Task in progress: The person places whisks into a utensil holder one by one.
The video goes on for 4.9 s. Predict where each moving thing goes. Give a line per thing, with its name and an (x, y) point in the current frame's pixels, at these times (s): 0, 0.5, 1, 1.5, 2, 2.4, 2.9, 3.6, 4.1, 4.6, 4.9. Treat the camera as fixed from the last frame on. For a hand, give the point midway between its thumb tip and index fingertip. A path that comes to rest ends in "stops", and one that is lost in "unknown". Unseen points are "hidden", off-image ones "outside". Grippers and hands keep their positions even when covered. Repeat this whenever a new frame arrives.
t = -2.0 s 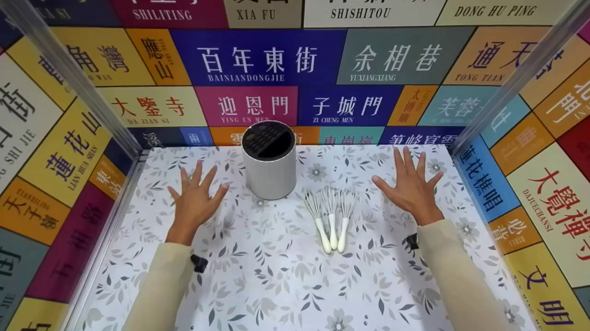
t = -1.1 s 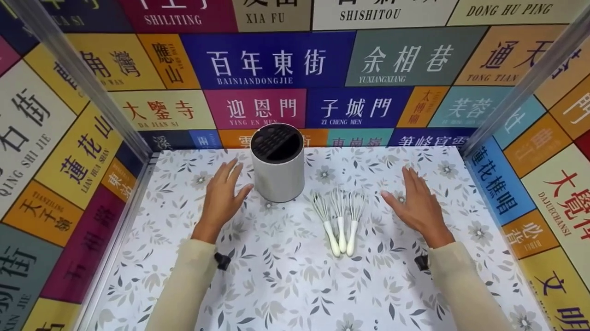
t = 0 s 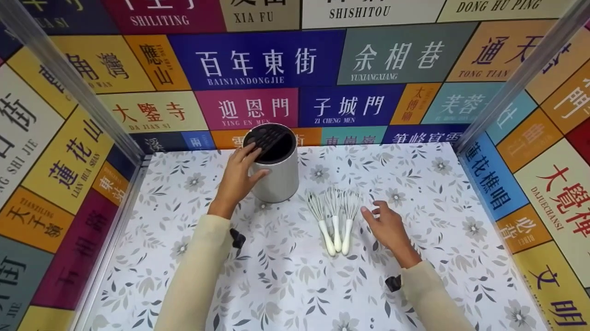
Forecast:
white wire whisk: (349, 220) (349, 220) (349, 220) (348, 221) (350, 221) (351, 214) (345, 195) (330, 163) (323, 130) (310, 108) (296, 102)
right hand: (373, 200) (363, 210) (360, 213) (355, 217) (354, 218) (355, 210) (349, 192) (334, 162) (326, 131) (311, 110) (299, 105)

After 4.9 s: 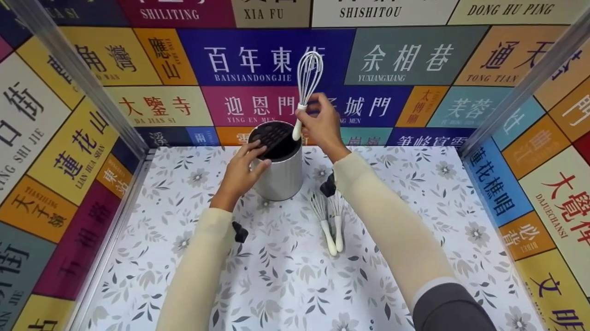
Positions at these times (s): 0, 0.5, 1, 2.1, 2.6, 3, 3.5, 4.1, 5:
white wire whisk: (303, 100) (295, 111) (294, 125) (291, 139) stops
right hand: (306, 104) (298, 113) (300, 115) (297, 115) (298, 115) (325, 118) (354, 150) (353, 184) (346, 204)

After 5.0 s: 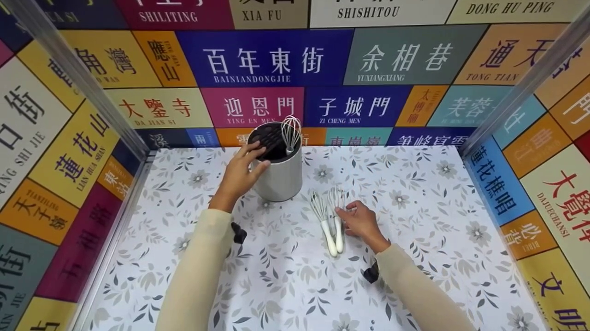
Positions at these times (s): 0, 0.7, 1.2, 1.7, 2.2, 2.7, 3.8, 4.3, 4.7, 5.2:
white wire whisk: (337, 219) (338, 219) (338, 219) (339, 218) (341, 215) (341, 210) (327, 178) (315, 156) (304, 137) (292, 120)
right hand: (346, 205) (343, 209) (343, 209) (344, 211) (345, 207) (345, 204) (330, 175) (320, 153) (308, 135) (295, 122)

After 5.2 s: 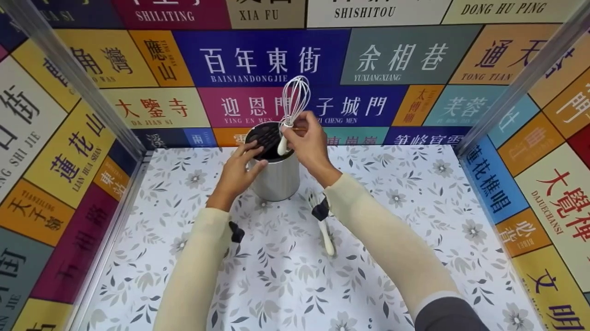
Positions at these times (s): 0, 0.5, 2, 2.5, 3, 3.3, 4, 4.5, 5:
white wire whisk: (289, 120) (284, 127) (283, 148) stops
right hand: (292, 121) (288, 126) (295, 129) (315, 134) (331, 166) (331, 183) (326, 212) (326, 221) (327, 220)

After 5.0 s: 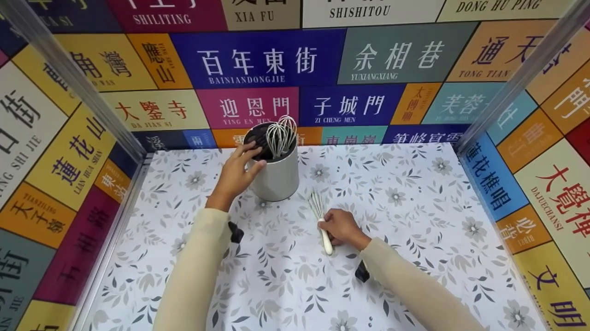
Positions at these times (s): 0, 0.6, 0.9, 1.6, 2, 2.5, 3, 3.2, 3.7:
white wire whisk: (321, 221) (316, 199) (313, 182) (286, 131) (271, 127) (263, 136) (262, 144) (262, 145) (264, 150)
right hand: (326, 219) (321, 197) (316, 181) (290, 135) (276, 126) (269, 133) stops

